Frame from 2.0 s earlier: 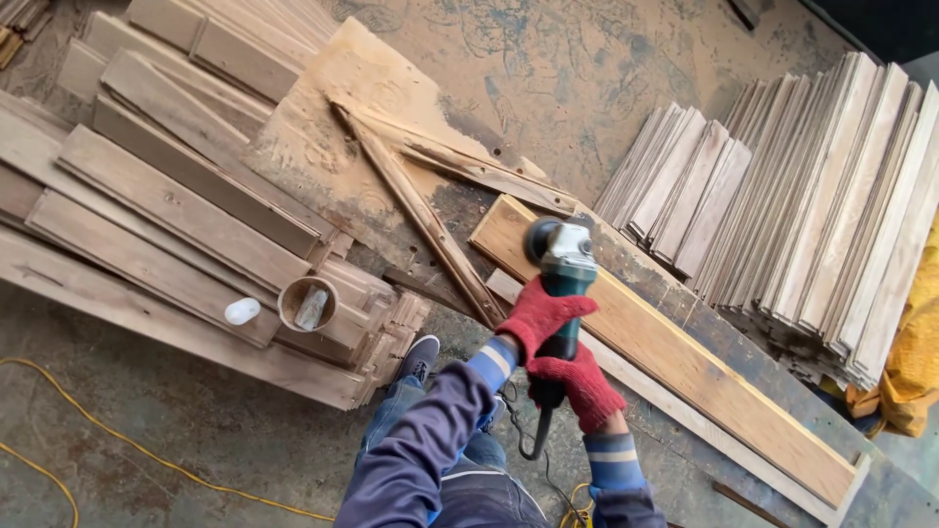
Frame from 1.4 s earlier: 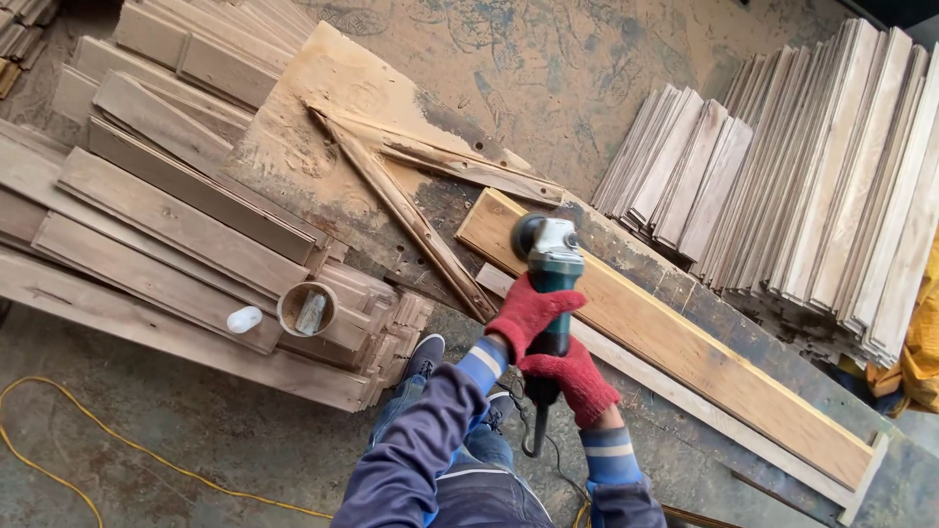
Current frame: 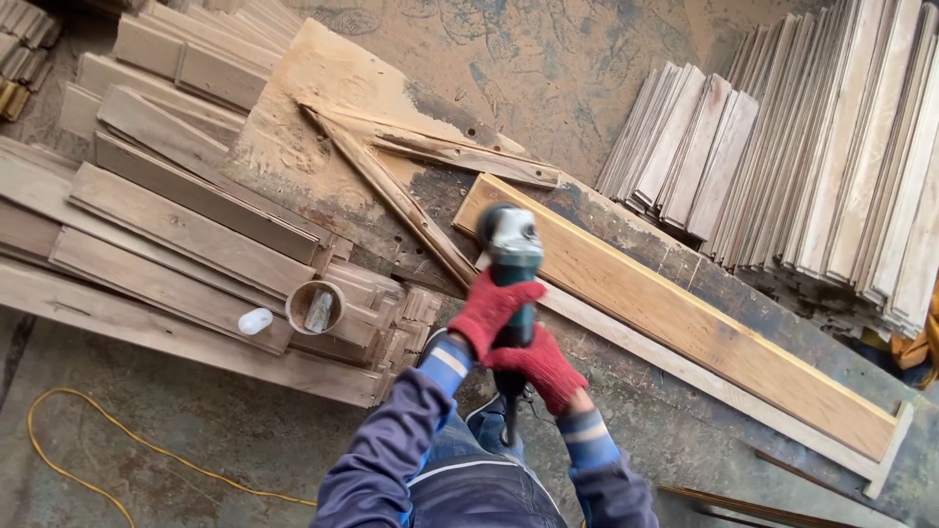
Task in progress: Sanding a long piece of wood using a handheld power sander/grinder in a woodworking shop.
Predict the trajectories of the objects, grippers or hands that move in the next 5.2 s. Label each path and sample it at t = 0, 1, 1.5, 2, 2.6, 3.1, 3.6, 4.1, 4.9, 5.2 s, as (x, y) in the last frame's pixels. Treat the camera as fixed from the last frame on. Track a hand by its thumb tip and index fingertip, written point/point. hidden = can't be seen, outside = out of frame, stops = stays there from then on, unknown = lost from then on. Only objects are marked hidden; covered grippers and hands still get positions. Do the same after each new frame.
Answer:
teal angle grinder with sanding disc: (512, 280) (556, 304) (637, 350) (505, 260) (525, 280) (555, 298) (484, 255) (541, 285) (538, 260) (511, 229)
left hand: (549, 287)/(527, 269) (585, 312)/(564, 290) (665, 374)/(636, 344) (540, 266)/(512, 250) (564, 286)/(538, 268) (581, 319)/(564, 298) (519, 261)/(493, 245) (575, 298)/(550, 280) (579, 267)/(550, 251) (555, 230)/(526, 216)
right hand: (476, 362)/(494, 342) (516, 380)/(530, 361) (576, 413)/(586, 405) (471, 342)/(489, 323) (492, 362)/(507, 343) (528, 379)/(530, 366) (457, 339)/(471, 318) (504, 366)/(513, 349) (501, 339)/(513, 327) (483, 309)/(494, 299)

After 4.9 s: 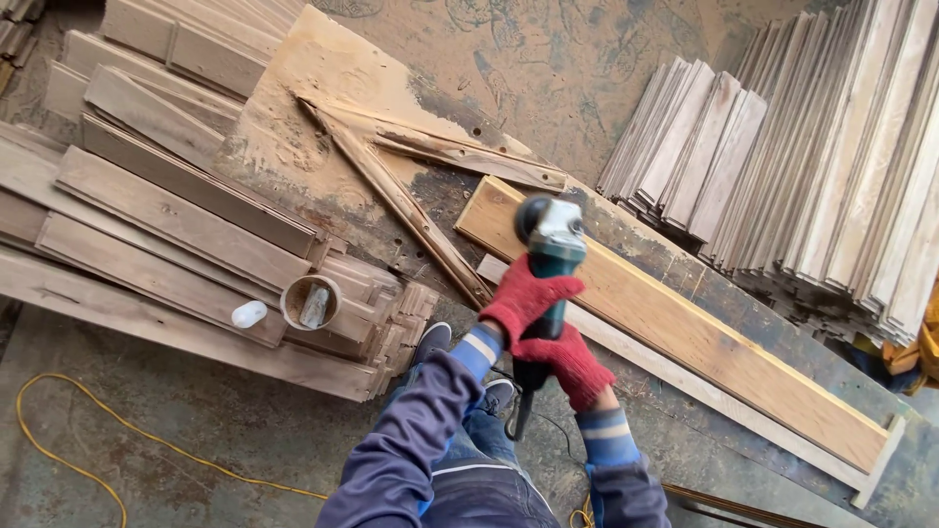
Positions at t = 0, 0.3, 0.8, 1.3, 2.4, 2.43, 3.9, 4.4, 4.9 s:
teal angle grinder with sanding disc: (550, 273) (525, 240) (549, 274) (598, 317) (633, 360) (626, 357) (668, 384) (539, 299) (645, 355)
left hand: (592, 283)/(563, 263) (569, 244)/(540, 225) (593, 284)/(564, 263) (636, 338)/(613, 307) (670, 392)/(635, 353) (660, 389)/(629, 352) (712, 421)/(673, 376) (571, 302)/(542, 283) (674, 384)/(651, 355)
right hand: (509, 354)/(520, 339) (492, 323)/(503, 311) (509, 354)/(519, 339) (557, 360)/(558, 347) (594, 404)/(593, 393) (586, 402)/(586, 390) (628, 422)/(625, 411) (518, 366)/(519, 345) (616, 400)/(599, 390)

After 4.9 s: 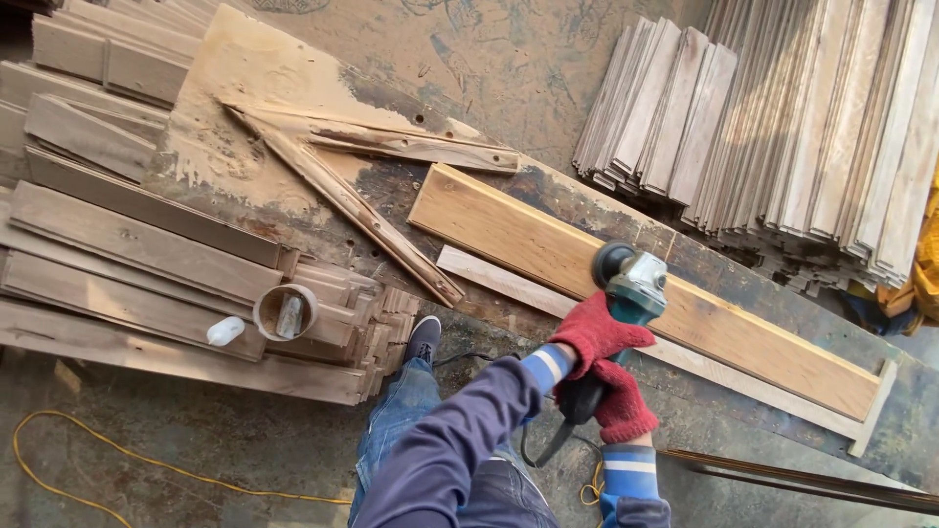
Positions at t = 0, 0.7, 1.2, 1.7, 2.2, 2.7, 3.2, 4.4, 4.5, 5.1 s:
teal angle grinder with sanding disc: (622, 318) (488, 220) (460, 221) (628, 317) (550, 291) (497, 262) (636, 341) (701, 370) (710, 372) (686, 347)
left hand: (647, 342)/(626, 317) (522, 226)/(498, 211) (494, 222)/(467, 211) (659, 344)/(630, 309) (580, 309)/(557, 281) (528, 265)/(506, 249) (669, 371)/(638, 334) (747, 402)/(706, 364) (754, 407)/(709, 367) (725, 371)/(697, 351)
right hand: (601, 368)/(585, 360) (469, 283)/(475, 271) (442, 287)/(448, 274) (597, 359)/(591, 351) (523, 346)/(524, 332) (472, 324)/(478, 310) (602, 383)/(599, 375) (666, 402)/(660, 394) (674, 405)/(669, 399) (660, 390)/(651, 382)

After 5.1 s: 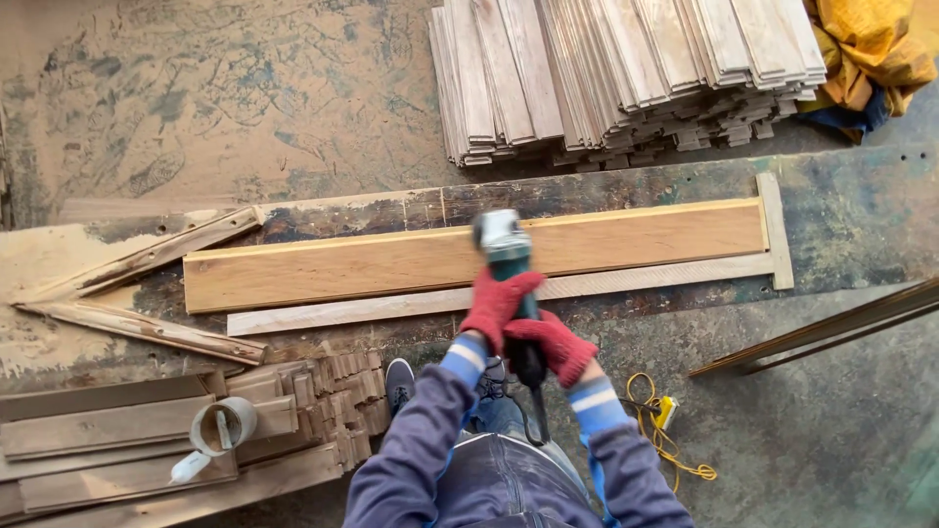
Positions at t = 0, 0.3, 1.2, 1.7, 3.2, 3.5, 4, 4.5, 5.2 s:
teal angle grinder with sanding disc: (511, 276) (557, 273) (479, 278) (484, 274) (463, 306) (530, 290) (467, 283) (492, 271) (255, 297)
left hand: (550, 276)/(528, 271) (593, 284)/(562, 268) (476, 256)/(485, 259) (514, 278)/(496, 257) (494, 306)/(471, 295) (549, 299)/(527, 281) (493, 284)/(474, 273) (504, 280)/(488, 266) (283, 282)/(281, 279)
right hand: (505, 330)/(510, 325) (540, 326)/(546, 319) (468, 332)/(478, 324) (476, 326)/(484, 321) (460, 365)/(470, 354) (526, 338)/(527, 337) (460, 338)/(477, 326) (488, 324)/(498, 320) (232, 362)/(266, 342)

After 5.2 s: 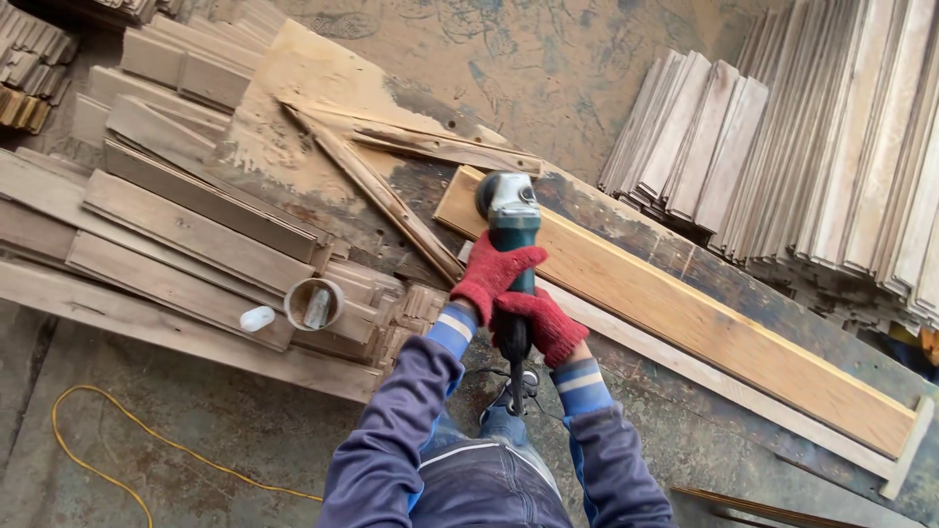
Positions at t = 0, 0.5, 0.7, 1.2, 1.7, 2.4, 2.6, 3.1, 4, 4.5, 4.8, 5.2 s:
teal angle grinder with sanding disc: (514, 246) (514, 242) (510, 238) (521, 239) (523, 241) (484, 250) (582, 294) (742, 396) (735, 377) (585, 291) (501, 240) (506, 233)
left hand: (546, 251)/(518, 236) (549, 247)/(521, 233) (543, 244)/(515, 232) (553, 246)/(523, 233) (560, 244)/(533, 231) (513, 247)/(483, 235) (607, 297)/(582, 277) (805, 437)/(751, 393) (786, 410)/(733, 369) (615, 304)/(584, 283) (528, 239)/(504, 227) (546, 240)/(519, 225)
right hand: (487, 304)/(497, 295) (488, 294)/(495, 294) (484, 289)/(492, 290) (495, 290)/(503, 292) (498, 291)/(503, 291) (477, 305)/(483, 302) (562, 348)/(562, 337) (701, 432)/(691, 423) (701, 416)/(697, 412) (562, 341)/(568, 335) (483, 299)/(487, 294) (477, 283)/(484, 284)

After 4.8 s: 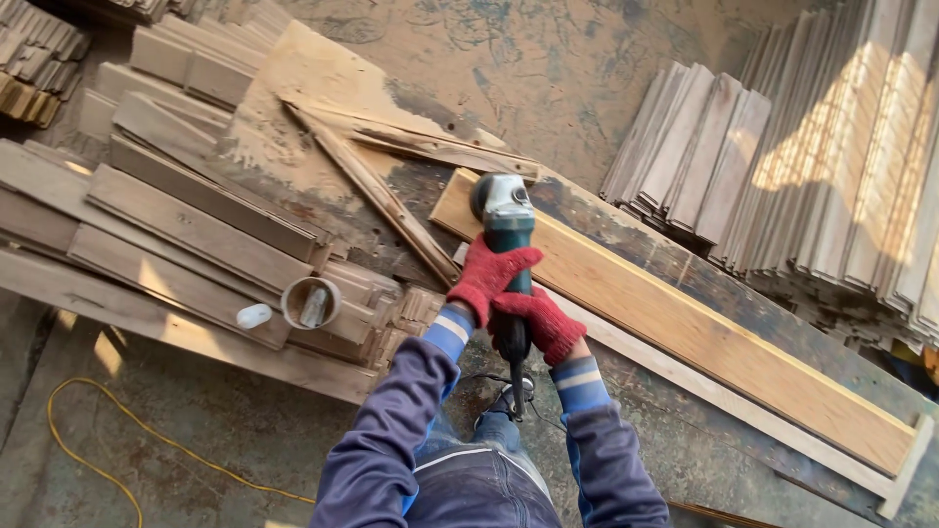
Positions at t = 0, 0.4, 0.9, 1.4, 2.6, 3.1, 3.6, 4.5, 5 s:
teal angle grinder with sanding disc: (509, 248) (515, 241) (488, 226) (508, 249) (519, 291) (642, 364) (516, 266) (737, 417) (717, 386)
left hand: (536, 249)/(511, 236) (555, 250)/(527, 234) (522, 228)/(494, 220) (540, 256)/(517, 238) (553, 298)/(526, 281) (677, 393)/(640, 355) (541, 262)/(517, 252) (774, 450)/(733, 410) (745, 398)/(712, 374)
right hand: (489, 307)/(493, 303) (484, 291)/(490, 292) (462, 278)/(469, 275) (476, 296)/(487, 293) (496, 352)/(500, 337) (606, 406)/(603, 400) (506, 320)/(508, 315) (702, 449)/(695, 443) (697, 431)/(688, 425)

